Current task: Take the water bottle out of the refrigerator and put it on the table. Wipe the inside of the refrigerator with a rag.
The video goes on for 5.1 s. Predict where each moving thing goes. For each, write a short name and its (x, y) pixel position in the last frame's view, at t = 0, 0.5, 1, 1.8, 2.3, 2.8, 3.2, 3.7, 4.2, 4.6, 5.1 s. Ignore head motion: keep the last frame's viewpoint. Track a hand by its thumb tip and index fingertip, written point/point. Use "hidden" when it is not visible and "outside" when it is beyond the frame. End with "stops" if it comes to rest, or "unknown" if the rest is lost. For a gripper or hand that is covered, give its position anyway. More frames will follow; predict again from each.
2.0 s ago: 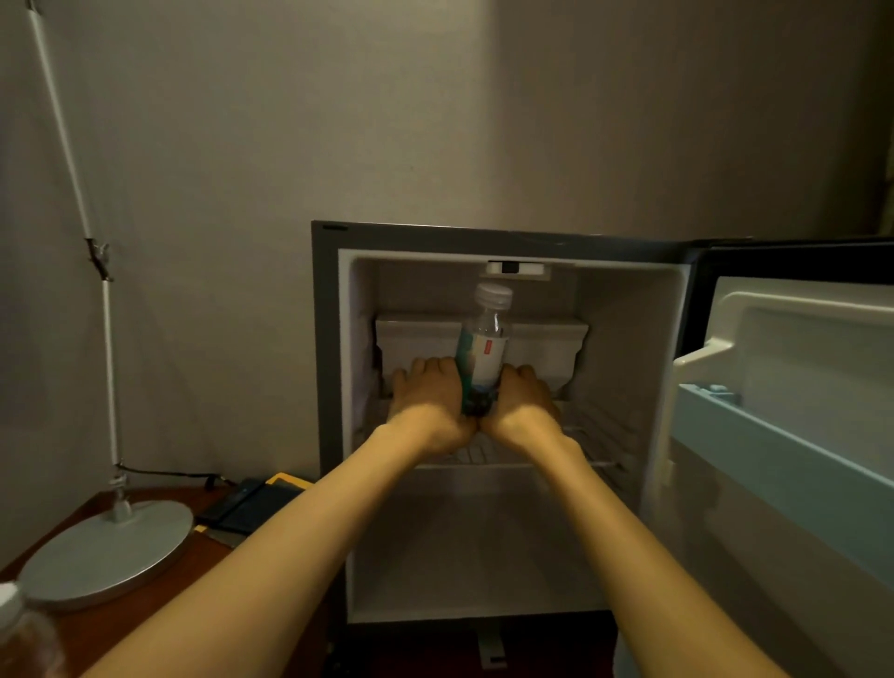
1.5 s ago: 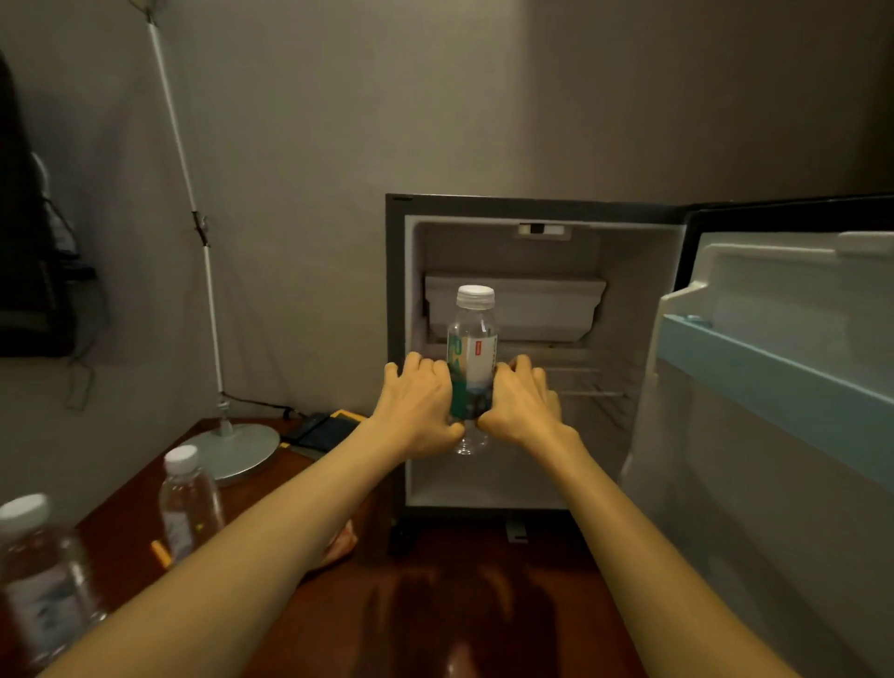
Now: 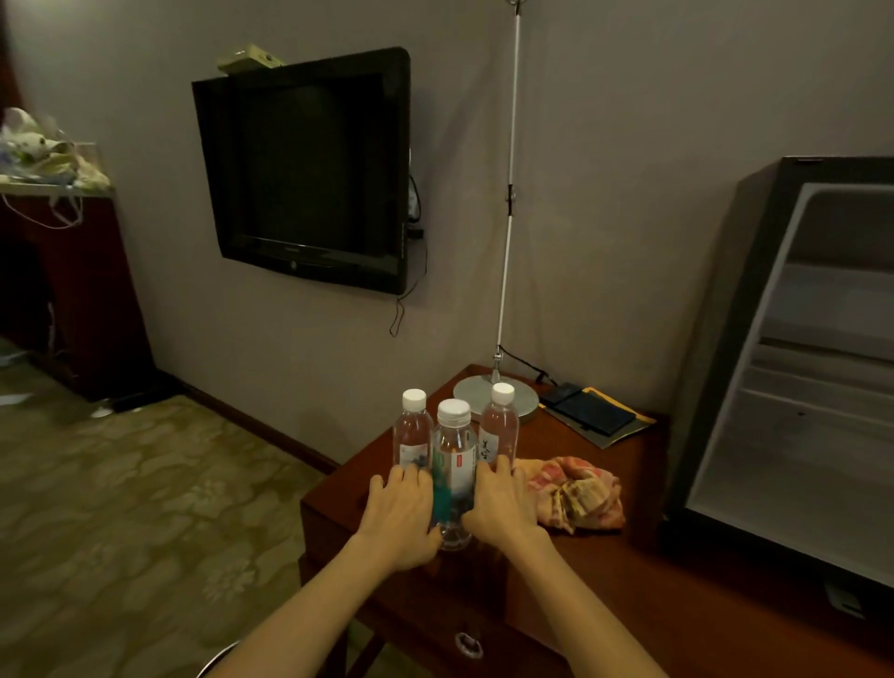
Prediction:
orange and red patterned rag: (570, 492) (570, 492) (565, 486) (541, 493) (663, 529) (755, 526) (726, 556) (730, 534) (732, 499) (731, 472) (737, 496)
left hand: (444, 520)/(429, 479) (445, 528)/(434, 488) (524, 555)/(521, 512) (572, 500)/(567, 444) (689, 547)/(700, 488) (804, 540)/(803, 463) (759, 528)/(759, 487) (753, 546)/(757, 499) (764, 497)/(757, 472) (755, 465)/(749, 440) (755, 507)/(761, 468)
right hand: (466, 513)/(476, 466) (472, 523)/(483, 468) (539, 523)/(544, 473) (576, 495)/(582, 463) (707, 549)/(720, 500) (828, 534)/(836, 473) (770, 521)/(766, 501) (769, 528)/(769, 507) (774, 484)/(758, 485) (759, 460)/(753, 458) (782, 503)/(773, 474)

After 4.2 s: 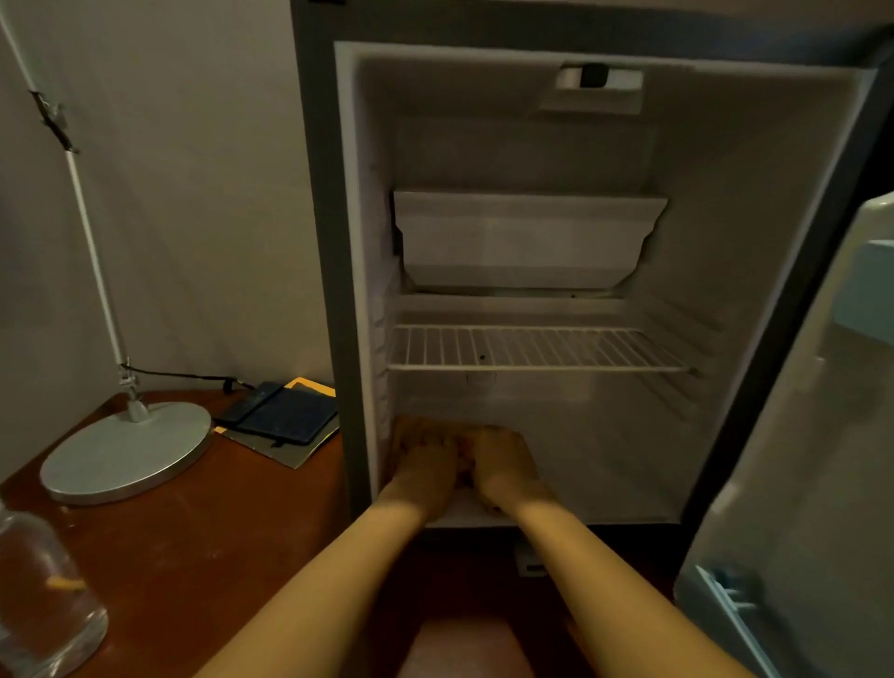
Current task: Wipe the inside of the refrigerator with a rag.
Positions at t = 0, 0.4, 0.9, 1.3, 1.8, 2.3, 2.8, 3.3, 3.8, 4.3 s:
orange and red patterned rag: (458, 450) (455, 414) (461, 448) (499, 492) (539, 460) (551, 417) (568, 441) (507, 472) (478, 356) (471, 325)
left hand: (458, 469)/(453, 438) (454, 426)/(448, 397) (451, 484)/(454, 432) (489, 541)/(490, 473) (538, 492)/(536, 448) (546, 426)/(546, 402) (559, 459)/(559, 433) (488, 485)/(491, 432) (454, 365)/(460, 309) (462, 330)/(459, 302)
right hand: (467, 447)/(457, 450) (454, 421)/(455, 415) (471, 472)/(463, 437) (522, 526)/(510, 479) (551, 460)/(543, 453) (556, 416)/(553, 403) (568, 442)/(572, 437) (535, 466)/(516, 429) (493, 357)/(479, 319) (476, 312)/(466, 301)

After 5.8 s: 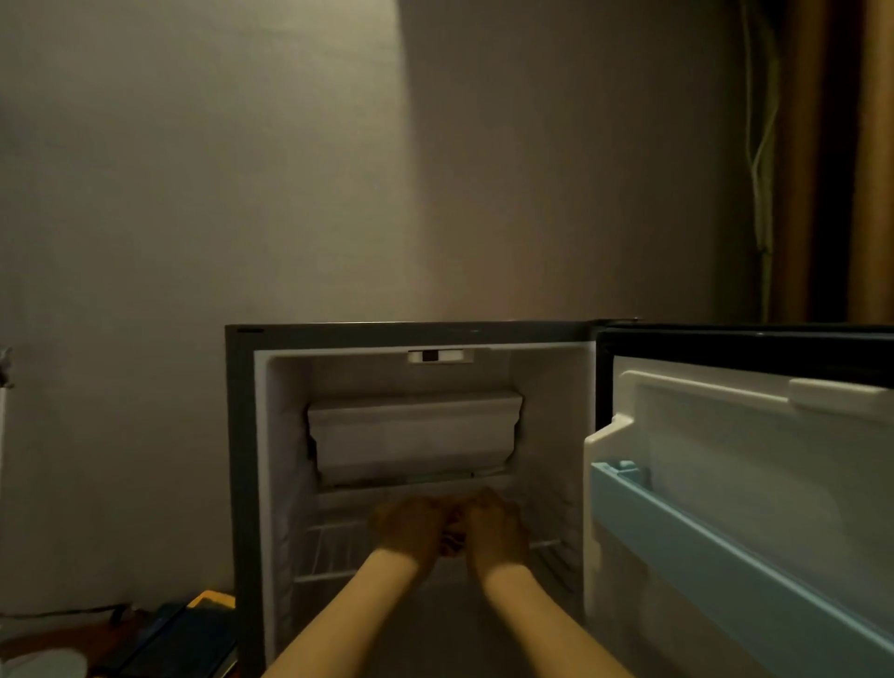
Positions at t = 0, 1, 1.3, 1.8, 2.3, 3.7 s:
orange and red patterned rag: (451, 524) (447, 534) (384, 555) (351, 579) (345, 579) (341, 438)
left hand: (451, 521)/(458, 512) (447, 540)/(451, 527) (359, 556)/(364, 526) outside/(297, 648) outside outside
right hand: (458, 520)/(459, 514) (462, 533)/(461, 517) (412, 552)/(404, 535) (344, 604)/(348, 545) (335, 590)/(351, 553) (351, 427)/(362, 428)

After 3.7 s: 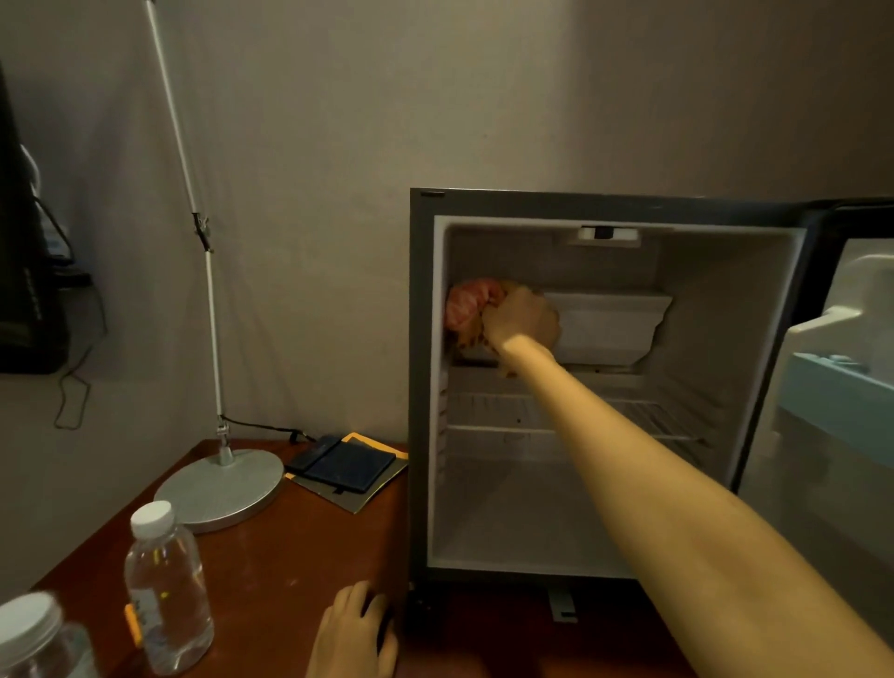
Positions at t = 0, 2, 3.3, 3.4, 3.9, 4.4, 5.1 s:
orange and red patterned rag: (489, 316) (467, 353) (467, 542) (466, 536) (466, 484) (468, 507) (634, 524)
left hand: outside/(391, 638) (409, 591)/(379, 566) (391, 670)/(388, 635) (388, 670)/(387, 633) (394, 641)/(392, 633) (392, 673)/(391, 632) (381, 659)/(383, 624)
right hand: (501, 305)/(507, 309) (471, 376)/(467, 334) (471, 555)/(453, 515) (447, 520)/(456, 504) (467, 483)/(457, 456) (461, 499)/(452, 482) (592, 520)/(595, 494)

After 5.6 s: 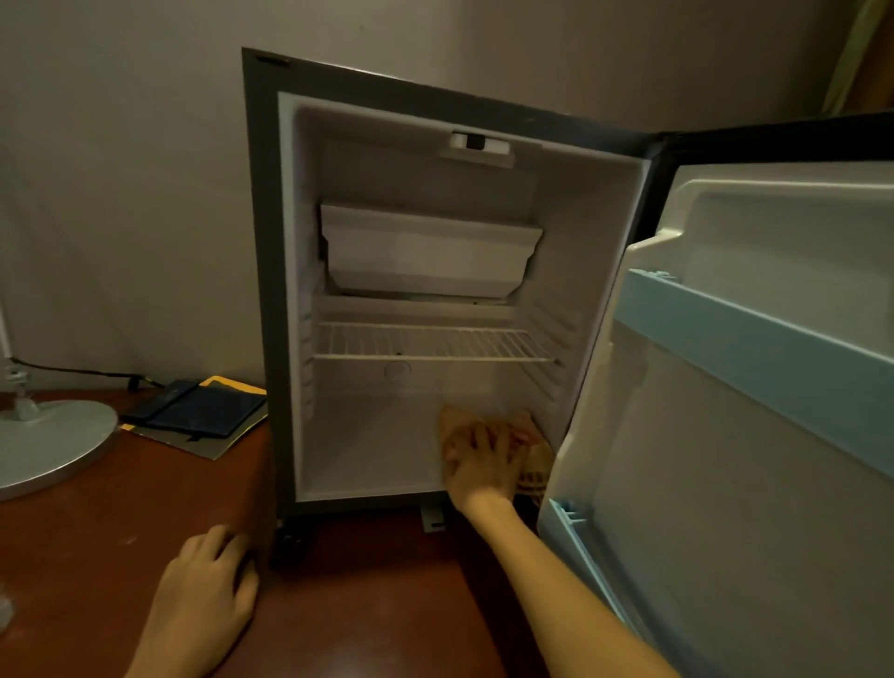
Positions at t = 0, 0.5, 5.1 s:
orange and red patterned rag: (497, 447) (485, 425) hidden
right hand: (456, 455)/(459, 432) (451, 426)/(456, 414) unknown

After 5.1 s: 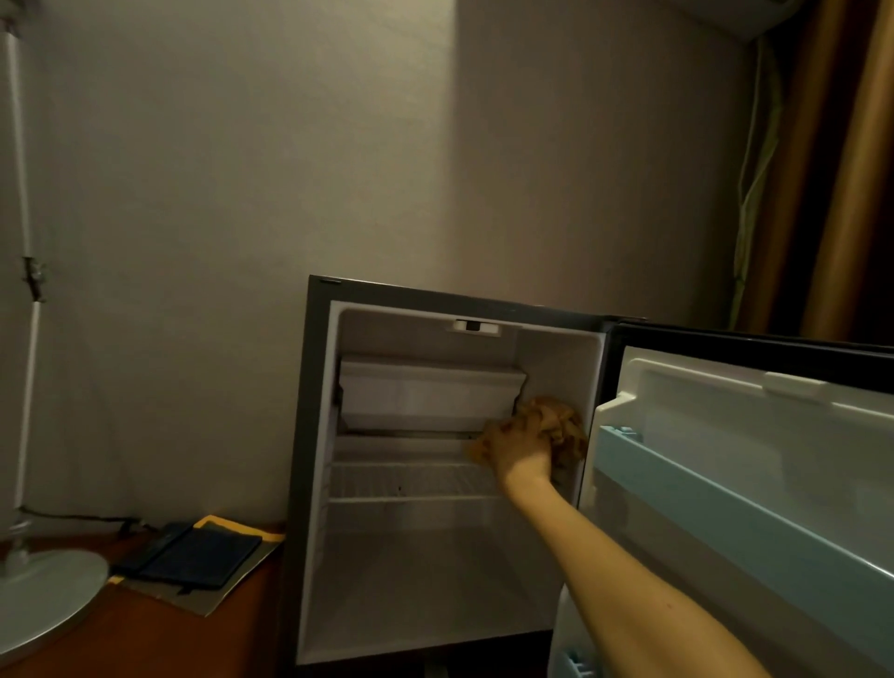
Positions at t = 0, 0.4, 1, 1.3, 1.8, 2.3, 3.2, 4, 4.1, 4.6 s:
orange and red patterned rag: hidden hidden hidden (574, 375) (727, 428) (703, 476) (850, 541) (726, 499) (714, 492) (803, 534)

